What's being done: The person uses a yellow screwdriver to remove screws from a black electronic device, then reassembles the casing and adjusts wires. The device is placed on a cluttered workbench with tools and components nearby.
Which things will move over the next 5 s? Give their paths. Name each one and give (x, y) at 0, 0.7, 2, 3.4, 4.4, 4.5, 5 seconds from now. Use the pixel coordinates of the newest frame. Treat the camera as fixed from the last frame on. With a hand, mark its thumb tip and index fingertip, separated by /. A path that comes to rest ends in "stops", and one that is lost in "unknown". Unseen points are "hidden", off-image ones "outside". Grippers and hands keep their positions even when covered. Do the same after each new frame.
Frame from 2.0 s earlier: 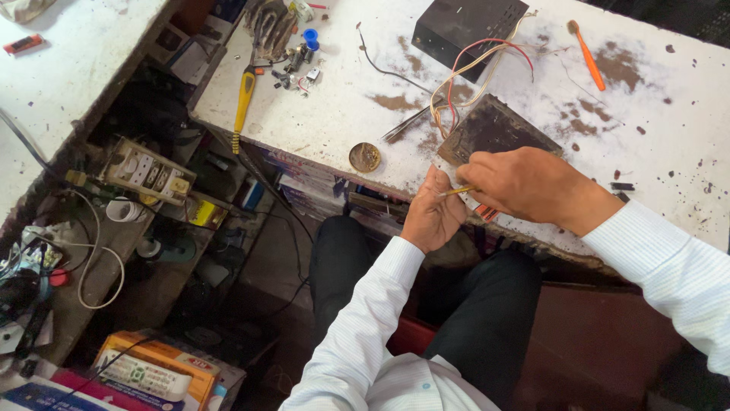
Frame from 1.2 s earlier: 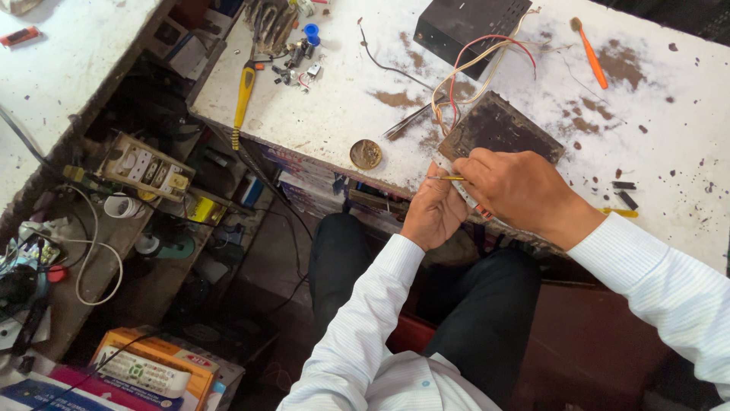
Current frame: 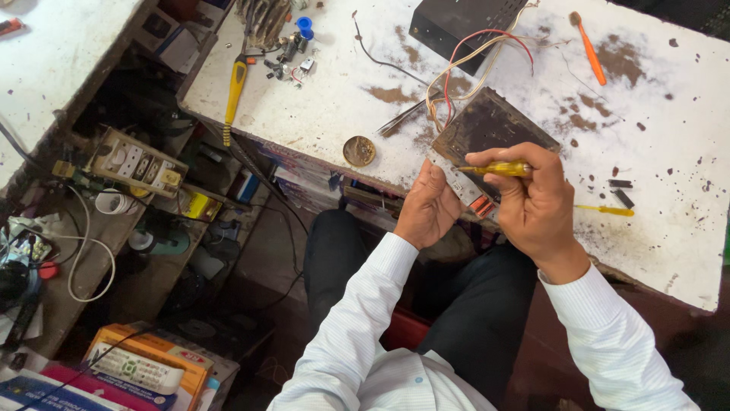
black electronic device with wires: (490, 146) (488, 146) (491, 144) (490, 141) (523, 134) (545, 130) (577, 124)
large yellow screwdriver: (497, 169) (502, 153) (482, 165) (480, 163) (594, 188) (574, 222) (570, 203)
left hand: (433, 165)/(453, 141) (434, 166)/(453, 142) (437, 164)/(458, 139) (441, 166)/(455, 142) (516, 157)/(500, 114) (525, 154)/(514, 105) (544, 148)/(528, 101)
right hand: (491, 167)/(507, 151) (498, 152)/(509, 133) (482, 162)/(506, 159) (486, 147)/(513, 148) (629, 202)/(613, 191) (605, 235)/(581, 210) (565, 200)/(571, 177)

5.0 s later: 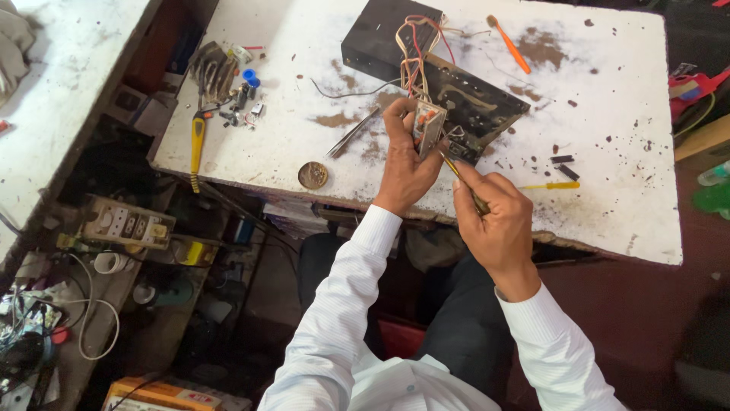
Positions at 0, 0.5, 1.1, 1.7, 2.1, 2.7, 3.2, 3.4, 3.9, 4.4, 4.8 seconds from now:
large yellow screwdriver: (465, 185) (464, 172) (456, 170) (464, 183) (466, 179) (453, 168) (468, 187) (454, 173) (455, 175) (449, 168) (459, 172)
left hand: (445, 141)/(417, 104) (447, 137)/(424, 102) (442, 139)/(420, 103) (437, 141)/(421, 103) (440, 144)/(425, 107) stops
right hand: (460, 183)/(460, 161) (459, 176)/(459, 154) (453, 171)/(451, 155) (467, 171)/(451, 180) (456, 177)/(459, 165) (453, 178)/(455, 160) (465, 167)/(461, 181) (456, 172)/(452, 174) (455, 179)/(455, 181) (454, 183)/(451, 166) (455, 182)/(459, 168)

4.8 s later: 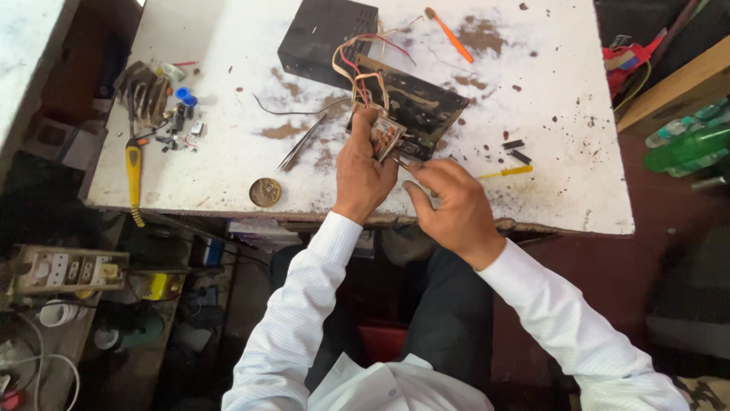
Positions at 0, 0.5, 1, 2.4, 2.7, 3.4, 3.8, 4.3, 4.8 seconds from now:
large yellow screwdriver: (414, 174) (411, 169) (422, 166) (428, 165) (430, 161) (427, 167) (432, 161) (430, 165) (455, 165)
right hand: (412, 183)/(414, 169) (420, 172)/(420, 178) (422, 167)/(431, 175) (405, 147)/(410, 148) (406, 144)/(408, 150) (407, 148)/(415, 153) (408, 144)/(412, 157) (404, 153)/(408, 155) (425, 154)/(425, 152)

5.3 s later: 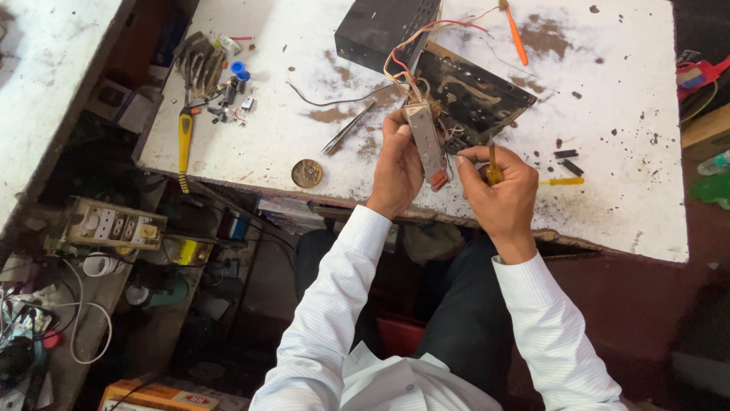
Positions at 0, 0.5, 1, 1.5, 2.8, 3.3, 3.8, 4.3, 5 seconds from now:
black electronic device with wires: (465, 110) (461, 110) (441, 113) (441, 112) (421, 143) (412, 155) stops
large yellow screwdriver: (494, 170) (504, 181) (547, 169) (554, 161) (475, 195) (442, 237) (438, 241) (451, 234) (431, 162)
left hand: (403, 131)/(413, 112) (399, 129)/(411, 112) (383, 130)/(396, 118) (379, 127)/(394, 119) (382, 152)/(392, 149) (355, 167)/(388, 144) (369, 167)/(394, 147) (371, 168)/(389, 156) (373, 172)/(386, 173)
right hand: (462, 159)/(463, 156) (482, 169)/(481, 174) (530, 171)/(535, 167) (532, 156)/(535, 156) (454, 169)/(459, 163) (419, 216)/(422, 211) (419, 219)/(424, 213) (425, 215)/(429, 208) (402, 173)/(400, 168)

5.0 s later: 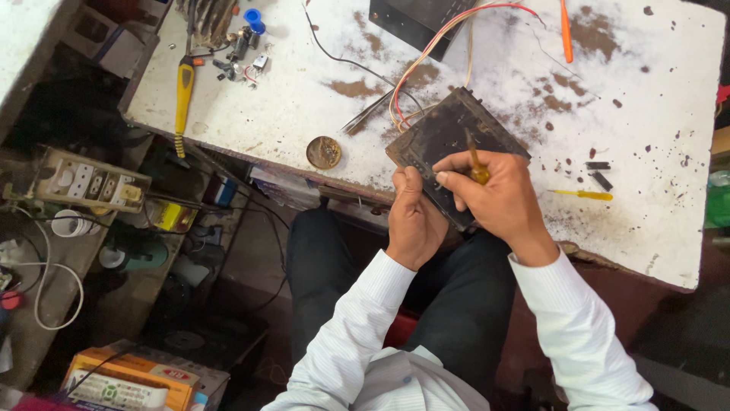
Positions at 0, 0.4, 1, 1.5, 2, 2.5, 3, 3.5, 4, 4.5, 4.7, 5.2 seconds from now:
large yellow screwdriver: (478, 168) (455, 162) (424, 185) (415, 180) (429, 172) (484, 154) (461, 156) (447, 181) (432, 164) (438, 173) (434, 169) (447, 175)
left hand: (408, 168)/(421, 171) (404, 169)/(418, 167) (402, 172)/(413, 164) (404, 174)/(414, 168) (398, 169)/(418, 161) stops
right hand: (444, 175)/(440, 169) (431, 177)/(430, 169) (418, 188)/(421, 173) (421, 185)/(434, 183) (420, 181)/(433, 170) (477, 160)/(475, 133) (450, 160)/(466, 134) (433, 182)/(439, 165) (442, 157)/(448, 137) (435, 145)/(462, 154) (441, 156)/(458, 159) (450, 149)/(480, 155)

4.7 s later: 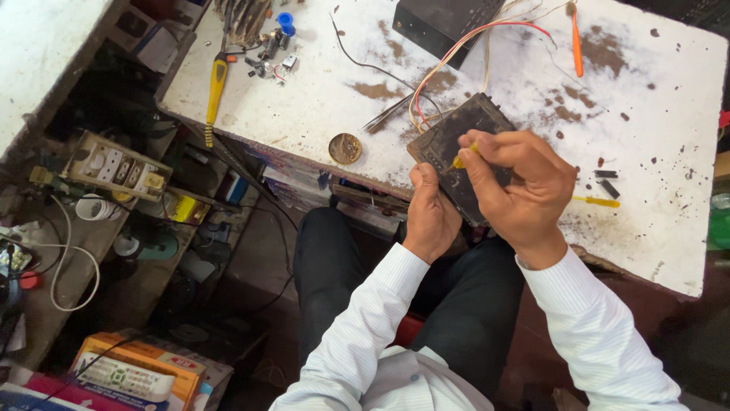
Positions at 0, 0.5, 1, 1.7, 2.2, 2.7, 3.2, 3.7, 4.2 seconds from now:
black electronic device with wires: (471, 156) (471, 159) (474, 157) (475, 157) (475, 159) (470, 155) (514, 116) (486, 141) (483, 159)
large yellow screwdriver: (463, 159) (473, 167) (483, 148) (477, 163) (491, 148) (524, 164) (659, 210) (652, 203) (661, 215)
left hand: (421, 166)/(441, 157) (421, 168)/(441, 157) (425, 166)/(446, 157) (425, 167)/(446, 159) (423, 166)/(445, 153) (450, 167)/(448, 149) (502, 163)/(530, 108) (491, 190)/(518, 152) (480, 140)/(464, 113)
right hand: (469, 149)/(486, 152) (476, 144)/(505, 150) (474, 147)/(498, 151) (483, 144)/(510, 149) (470, 148)/(497, 151) (531, 158)/(552, 140) (655, 204)/(672, 192) (638, 184)/(646, 180) (521, 151)/(541, 159)

